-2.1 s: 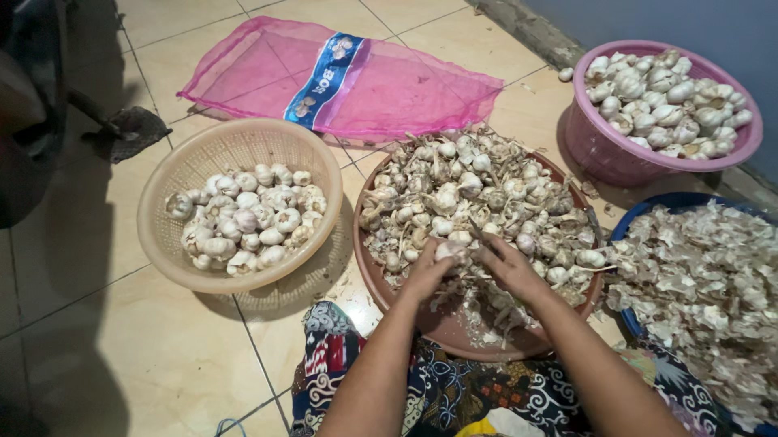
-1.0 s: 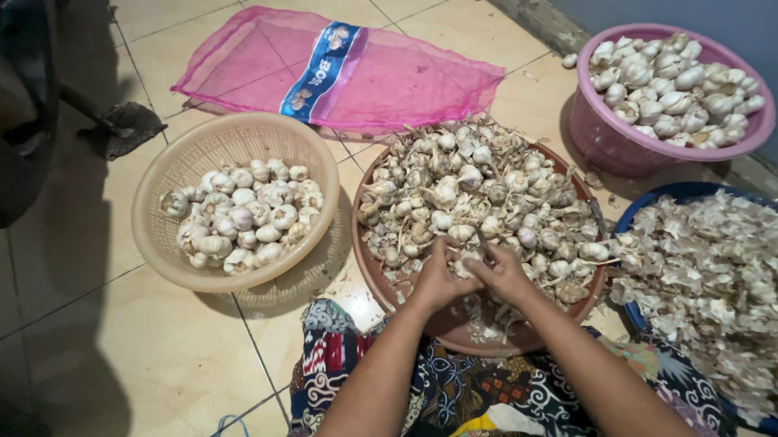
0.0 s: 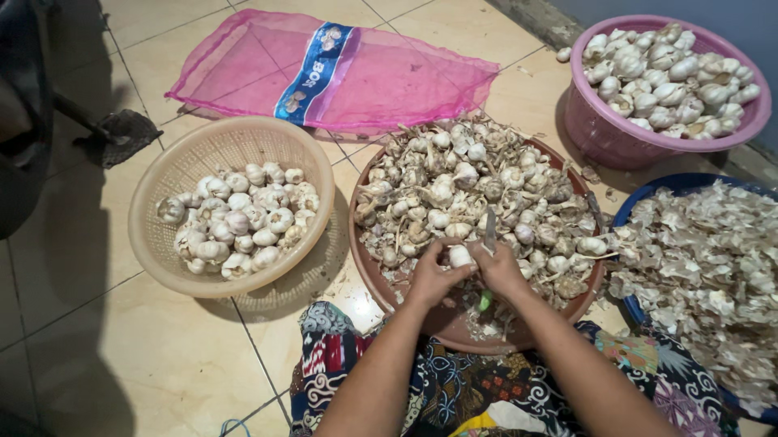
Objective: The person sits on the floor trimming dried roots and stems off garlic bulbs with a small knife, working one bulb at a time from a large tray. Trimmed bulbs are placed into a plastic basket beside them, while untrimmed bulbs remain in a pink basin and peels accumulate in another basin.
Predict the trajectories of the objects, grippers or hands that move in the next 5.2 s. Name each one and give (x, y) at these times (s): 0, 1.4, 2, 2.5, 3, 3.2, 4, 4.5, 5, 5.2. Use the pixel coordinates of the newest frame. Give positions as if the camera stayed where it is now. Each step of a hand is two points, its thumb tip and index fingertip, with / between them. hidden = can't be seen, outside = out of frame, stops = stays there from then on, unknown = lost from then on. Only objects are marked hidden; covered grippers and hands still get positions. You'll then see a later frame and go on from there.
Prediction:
small green-handled knife: (489, 243) (494, 255) (483, 257) (482, 258) (496, 255) (508, 255) (497, 258) (487, 256) (476, 254) (479, 255)
large white garlic bulb: (459, 257) (463, 259) (463, 271) (459, 271) (352, 207) (296, 174) stops
left hand: (472, 271)/(456, 242) (476, 270)/(460, 241) (454, 253)/(454, 257) (445, 247)/(452, 248) (331, 223)/(350, 204) (366, 216)/(382, 210) (462, 262)/(459, 248) (434, 249)/(430, 244) (451, 257)/(452, 242) (449, 253)/(442, 238)
right hand: (472, 239)/(470, 240) (478, 261)/(471, 261) (473, 255)/(469, 261) (469, 259)/(470, 253) (475, 262)/(472, 255) (488, 259)/(492, 246) (474, 260)/(477, 248) (465, 282)/(462, 266) (462, 253)/(467, 237) (469, 244)/(459, 231)

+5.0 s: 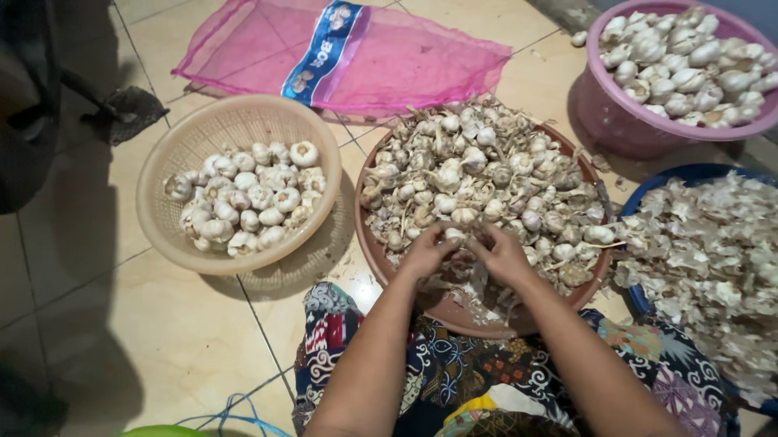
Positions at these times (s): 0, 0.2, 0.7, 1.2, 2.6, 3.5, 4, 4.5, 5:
small green-handled knife: (483, 239) (485, 241) (491, 245) (497, 249) hidden hidden hidden (468, 256) (519, 249)
white garlic bulb: hidden hidden hidden hidden hidden (445, 242) (452, 251) (460, 266) (462, 257)
left hand: (457, 242)/(458, 227) (455, 238)/(448, 223) (465, 242)/(450, 234) (461, 245)/(468, 225) (398, 203)/(398, 201) (431, 225)/(441, 222) (457, 248)/(447, 235) (469, 261)/(450, 239) (460, 253)/(461, 236)
right hand: (468, 238)/(474, 222) (475, 229)/(466, 216) (471, 231)/(472, 221) (497, 223)/(491, 223) (425, 206)/(427, 199) (470, 248)/(468, 223) (467, 251)/(465, 249) (469, 252)/(469, 264) (497, 245)/(503, 229)

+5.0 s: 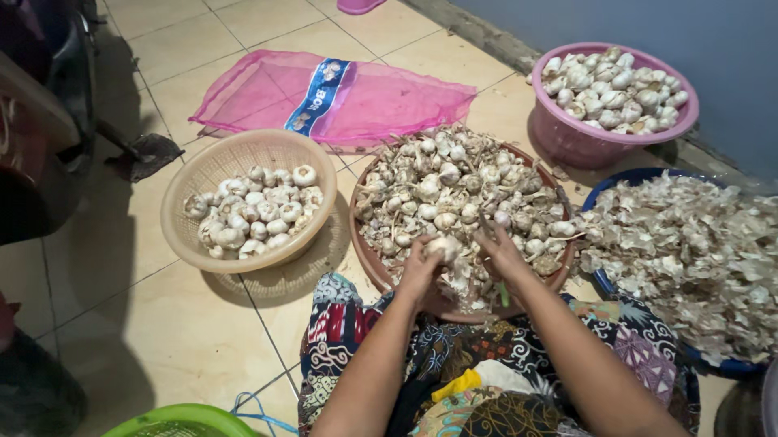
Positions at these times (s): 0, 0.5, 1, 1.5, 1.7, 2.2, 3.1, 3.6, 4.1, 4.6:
small green-handled knife: (489, 234) (463, 246) (479, 252) (464, 246) (466, 249) (471, 251) (478, 243) (488, 265) (486, 257) (483, 250)
white garlic bulb: (444, 249) (443, 268) (445, 260) (444, 267) (445, 265) (453, 266) (447, 260) (445, 251) (397, 218) hidden
left hand: (441, 245)/(441, 231) (438, 246)/(441, 252) (437, 247)/(438, 244) (440, 249)/(440, 255) (458, 265)/(443, 247) (463, 282)/(448, 255) (461, 271)/(443, 244) (453, 260)/(442, 239) (391, 217)/(389, 212) (381, 227)/(379, 222)
right hand: (470, 231)/(475, 221) (439, 251)/(443, 252) (457, 243)/(463, 242) (444, 246)/(446, 251) (445, 251)/(449, 236) (450, 247)/(453, 249) (454, 240)/(455, 241) (468, 235)/(461, 226) (462, 245)/(458, 236) (475, 253)/(465, 252)

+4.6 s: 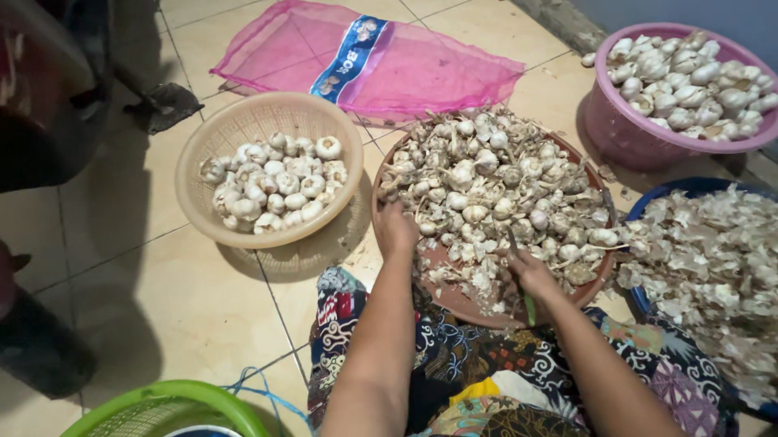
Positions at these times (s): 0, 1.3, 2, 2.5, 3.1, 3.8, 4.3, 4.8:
small green-handled knife: (514, 251) hidden hidden (528, 261) (493, 261) (491, 263) (500, 263) (497, 261)
small garlic bulb: hidden (479, 261) (492, 285) (473, 261) (471, 274) (471, 275) (476, 279) (483, 281)
left hand: (405, 214)/(403, 208) (492, 260)/(491, 252) (503, 283)/(487, 271) (476, 260)/(476, 248) (462, 258)/(464, 255) (468, 261)/(467, 263) (489, 288)/(472, 269) (490, 295)/(470, 263)
right hand: (505, 254)/(493, 251) (521, 258)/(513, 247) (508, 273)/(503, 260) (502, 261)/(513, 241) (473, 262)/(477, 261) (477, 266)/(479, 262) (479, 269)/(484, 272) (482, 259)/(480, 267)

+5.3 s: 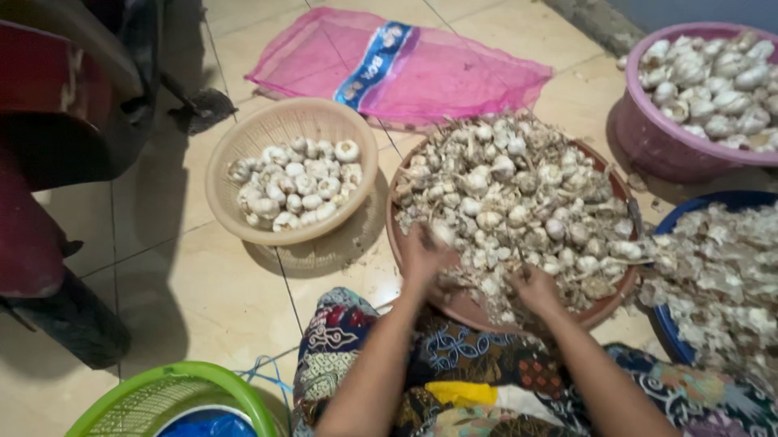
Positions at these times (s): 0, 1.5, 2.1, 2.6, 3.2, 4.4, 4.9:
small green-handled knife: (523, 267) (550, 295) (530, 280) (535, 282) (502, 281) (513, 282) (508, 283)
papery white garlic bulb: hidden hidden (498, 297) (476, 280) (482, 298) (489, 294) (489, 301)
left hand: (454, 246)/(430, 224) (493, 334)/(486, 325) (494, 290)/(494, 280) (472, 277)/(474, 265) (468, 267)/(472, 265) (493, 308)/(486, 282) (501, 317)/(489, 283)
right hand: (501, 271)/(513, 268) (537, 293)/(540, 281) (510, 276)/(515, 286) (514, 284)/(525, 264) (484, 290)/(486, 289) (493, 284)/(497, 277) (492, 285)/(496, 288)

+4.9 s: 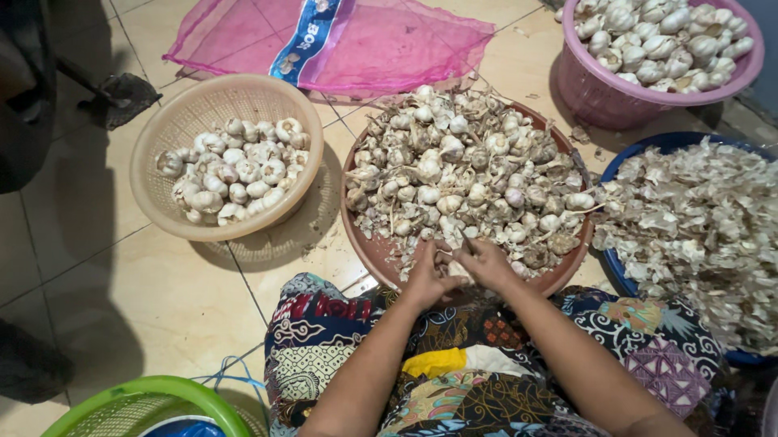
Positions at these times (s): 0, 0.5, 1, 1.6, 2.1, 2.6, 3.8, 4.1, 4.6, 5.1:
small green-handled knife: (469, 248) (468, 250) (471, 244) (475, 248) (479, 250) (474, 267) hidden hidden hidden hidden
papery white garlic bulb: (453, 267) (453, 261) (459, 268) (450, 256) (446, 254) (443, 252) (253, 128) stops
left hand: (465, 281)/(450, 250) (462, 275)/(449, 250) (454, 262)/(457, 256) (451, 257)/(443, 245) (449, 262)/(436, 245) (442, 257)/(431, 243) (457, 281)/(455, 264) (439, 261)/(435, 254) (434, 255)/(432, 262) (436, 257)/(437, 261)
right hand: (454, 251)/(458, 254) (452, 257)/(462, 250) (455, 240)/(458, 239) (463, 245)/(472, 243) (465, 253)/(475, 248) (464, 254)/(457, 239) (479, 247)/(494, 246) (464, 251)/(477, 235) (485, 237)/(496, 224) (494, 239)/(500, 229)

